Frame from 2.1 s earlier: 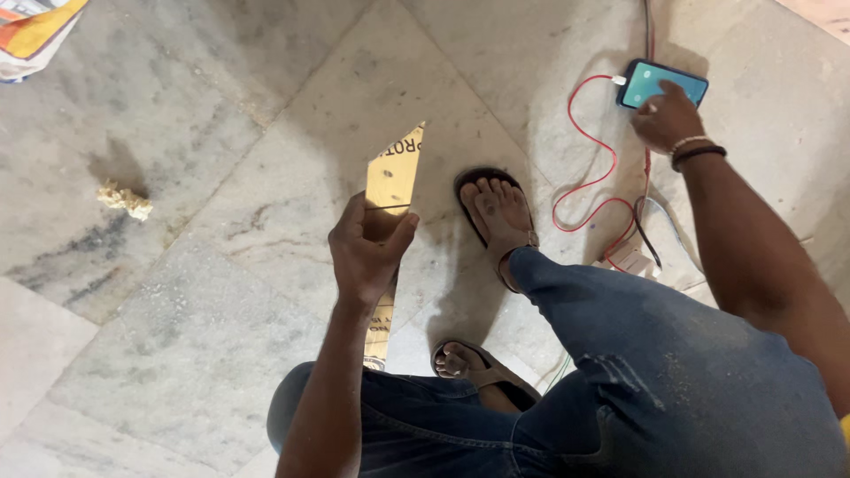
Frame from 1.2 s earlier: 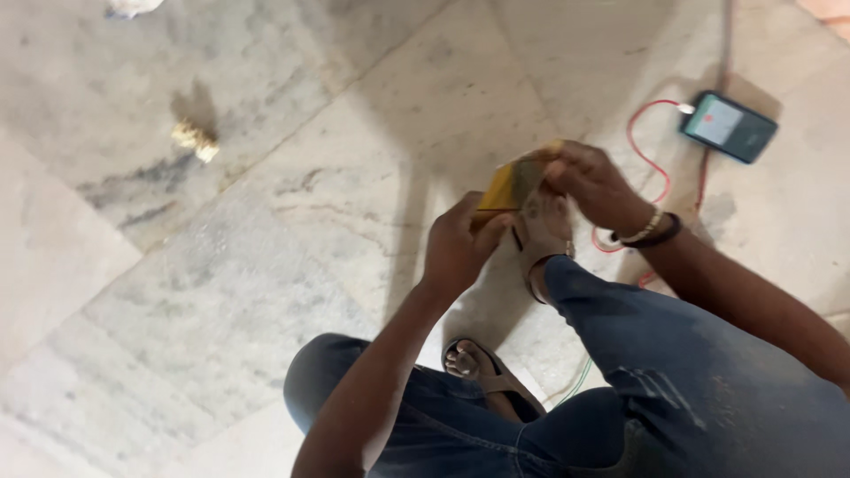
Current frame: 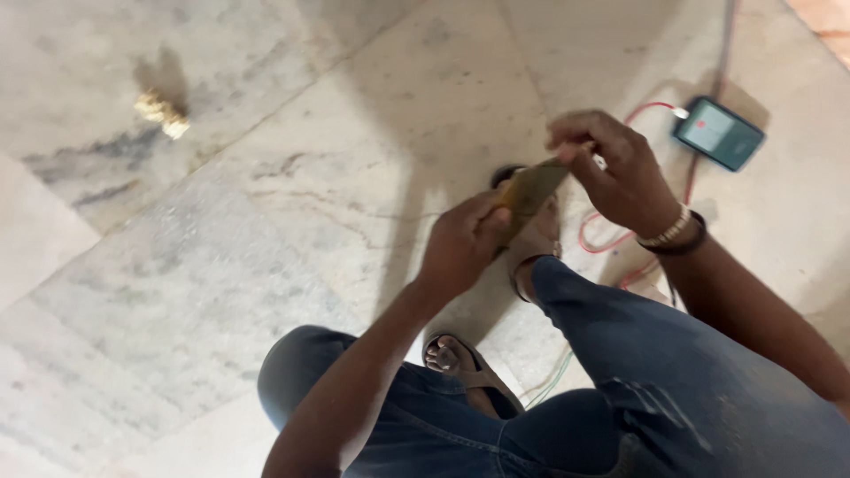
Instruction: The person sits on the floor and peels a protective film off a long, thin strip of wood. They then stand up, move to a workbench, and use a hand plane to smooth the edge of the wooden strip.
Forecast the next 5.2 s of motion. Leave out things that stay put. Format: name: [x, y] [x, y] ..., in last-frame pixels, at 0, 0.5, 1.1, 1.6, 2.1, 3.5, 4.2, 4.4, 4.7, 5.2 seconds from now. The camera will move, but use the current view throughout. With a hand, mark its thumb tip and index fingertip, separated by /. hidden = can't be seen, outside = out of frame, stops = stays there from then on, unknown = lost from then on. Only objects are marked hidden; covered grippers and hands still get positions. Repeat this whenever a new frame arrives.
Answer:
long thin strip with yellow printed film: [523, 197] [520, 213] [510, 217] [385, 290] [517, 224] [524, 237] [505, 264] [520, 244] [364, 345] [359, 345]
left hand: [506, 212]/[507, 191] [512, 226]/[504, 198] [497, 205]/[488, 196] [529, 222]/[510, 212] [503, 216]/[503, 203] [516, 249]/[509, 230] [502, 253]/[509, 244] stops
right hand: [562, 149]/[561, 135] [536, 214]/[539, 149] [523, 215]/[528, 203] [535, 217]/[534, 207] [560, 199]/[578, 198] [538, 218]/[534, 211] [519, 246]/[514, 231] [528, 195]/[531, 190] [508, 239]/[511, 222] [505, 242]/[495, 223]

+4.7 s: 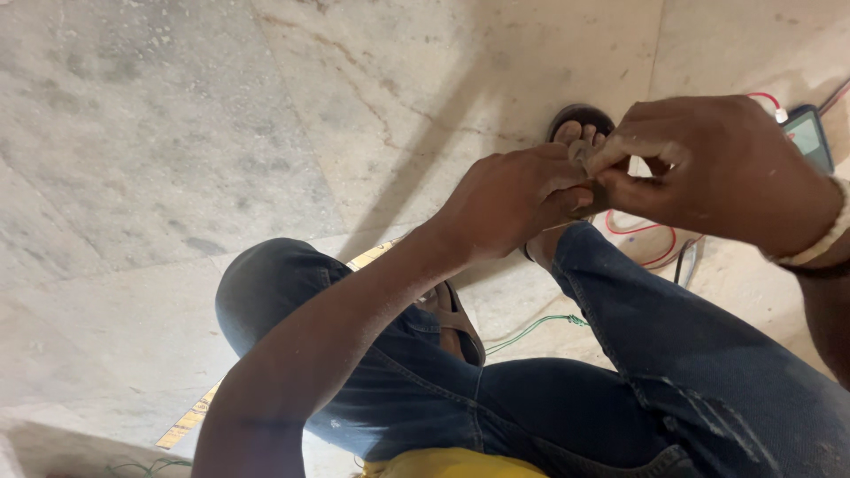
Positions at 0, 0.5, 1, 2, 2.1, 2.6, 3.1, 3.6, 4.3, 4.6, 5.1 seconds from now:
long thin strip with yellow printed film: [372, 254] [365, 252] [595, 182] [359, 252] [358, 251] [367, 239] [381, 231] [382, 227] [364, 230] [351, 243] [551, 192]
left hand: [586, 200]/[577, 195] [583, 202]/[581, 191] [581, 184]/[570, 171] [588, 180]/[568, 172] [592, 180]/[575, 175] [588, 158]/[591, 142] [586, 166]/[583, 140] [579, 131]/[568, 138] [567, 110]/[558, 121] [576, 177]/[576, 142] [583, 175]/[572, 95]
right hand: [595, 192]/[606, 173] [588, 194]/[590, 167] [657, 147]/[659, 136] [598, 167]/[606, 158] [597, 169]/[606, 160] [625, 160]/[642, 148] [590, 170]/[604, 164] [588, 158]/[607, 162] [576, 170]/[595, 156] [584, 168]/[602, 128] [618, 185]/[604, 142]

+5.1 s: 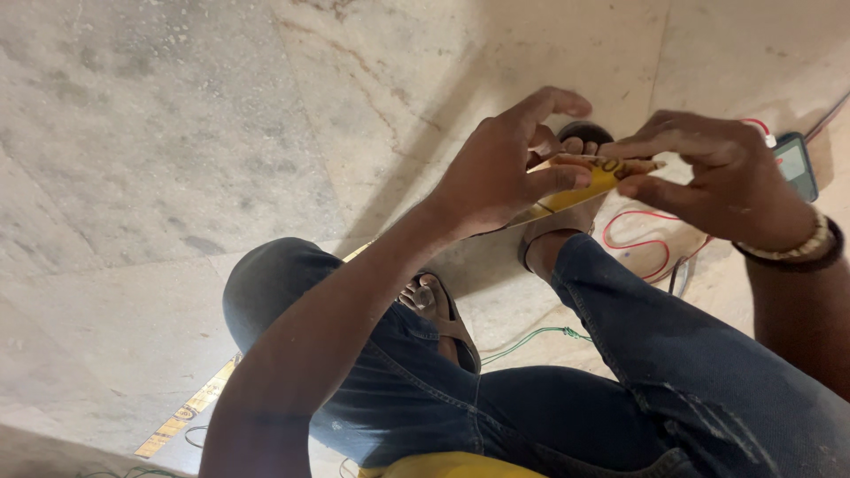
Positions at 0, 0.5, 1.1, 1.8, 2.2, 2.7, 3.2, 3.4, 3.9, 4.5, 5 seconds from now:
long thin strip with yellow printed film: [558, 199] [555, 192] [557, 189] [358, 248] [355, 249] [350, 252] [352, 247] [351, 247] [346, 249] [348, 252] [339, 255]
left hand: [590, 183]/[582, 107] [579, 177]/[559, 85] [576, 173]/[571, 94] [589, 194]/[577, 194] [581, 193]/[570, 192] [575, 185]/[563, 180] [580, 185]/[564, 185] [576, 186]/[559, 185] [568, 191]/[549, 193] [562, 190]/[547, 189] [557, 176]/[543, 177]
right hand: [622, 195]/[611, 154] [675, 150]/[674, 133] [641, 176]/[644, 143] [614, 209]/[633, 190] [600, 200]/[639, 183] [594, 197]/[611, 176] [590, 197]/[628, 183] [598, 194]/[615, 174] [586, 197]/[617, 187] [589, 193]/[609, 175] [591, 182]/[610, 169]

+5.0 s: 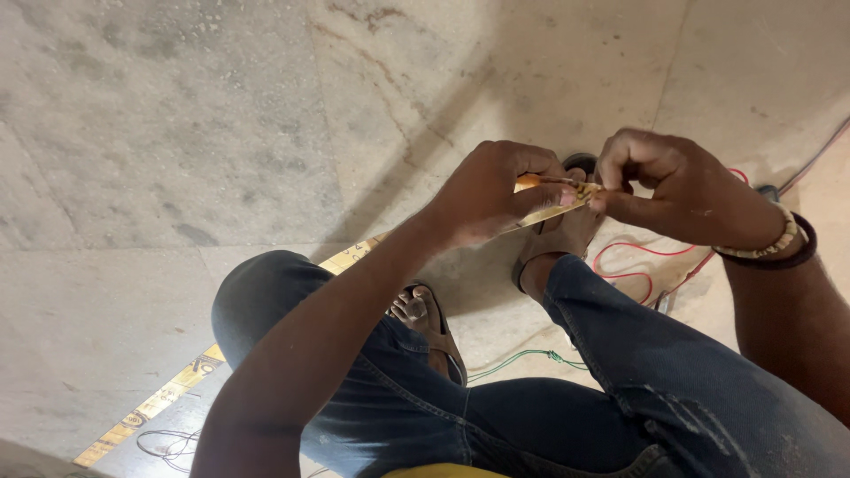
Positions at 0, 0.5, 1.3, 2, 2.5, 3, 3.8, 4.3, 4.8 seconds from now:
left hand: [572, 197]/[556, 197] [572, 195]/[559, 194] [573, 208]/[562, 199] [576, 208]/[561, 204] [577, 210]/[564, 202] [578, 211]/[560, 205] [569, 222]/[556, 199] [562, 221]/[547, 196] [565, 217]/[556, 189]
right hand: [599, 207]/[618, 196] [620, 185]/[607, 174] [622, 216]/[618, 199] [607, 220]/[611, 203] [603, 217]/[616, 201] [594, 223]/[575, 184] [590, 215]/[571, 176] [589, 192]/[569, 167] [587, 173]/[582, 163]

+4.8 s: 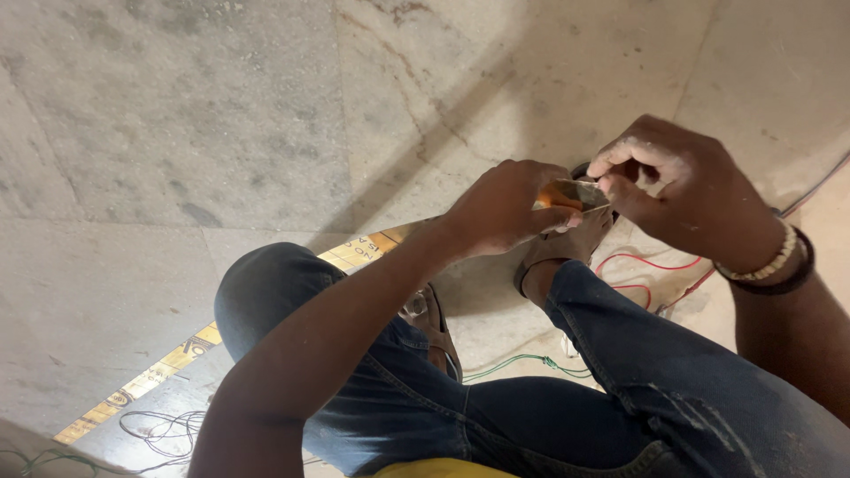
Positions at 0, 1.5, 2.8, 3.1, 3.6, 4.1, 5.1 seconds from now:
long thin strip with yellow printed film: [359, 251] [357, 251] [347, 253] [345, 254] [343, 251] [338, 246] [337, 246]
left hand: [579, 222]/[569, 195] [578, 235]/[567, 216] [574, 251]/[572, 225] [572, 243]/[561, 200] [572, 238]/[556, 221] [567, 226]/[557, 209] [562, 227]/[551, 216]
right hand: [605, 180]/[600, 170] [603, 204]/[595, 184] [630, 186]/[634, 186] [609, 248]/[583, 182] [597, 237]/[582, 188] [621, 215]/[625, 175] [646, 171]/[658, 186]

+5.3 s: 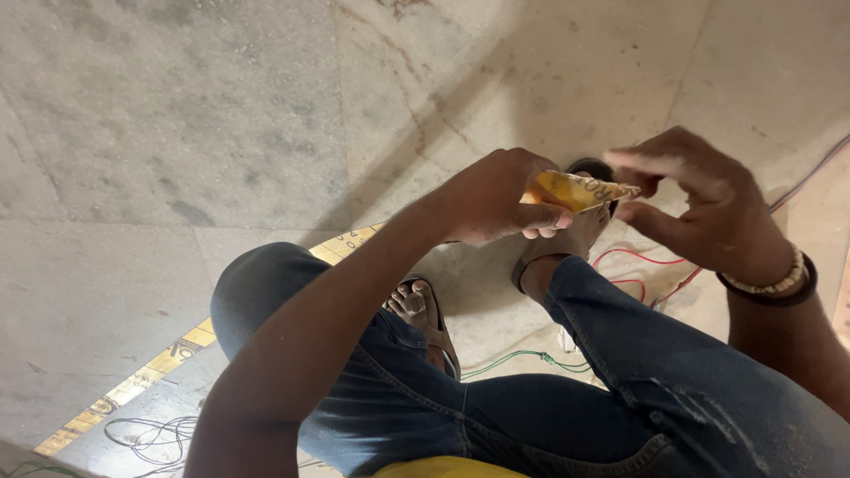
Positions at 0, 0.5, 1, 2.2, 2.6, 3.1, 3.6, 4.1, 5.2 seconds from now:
long thin strip with yellow printed film: [340, 246] [341, 248] [342, 247] [336, 244] [323, 232] [337, 232] outside hidden hidden
left hand: [574, 220]/[559, 198] [576, 222]/[562, 197] [575, 224]/[566, 202] [567, 169]/[564, 177] [556, 155]/[534, 156] [578, 154]/[547, 148] outside/[719, 277] unknown
right hand: [619, 213]/[614, 160] [609, 213]/[604, 176] [595, 226]/[574, 174] [645, 135]/[645, 141] [610, 135]/[612, 134] [621, 126]/[621, 103] outside unknown

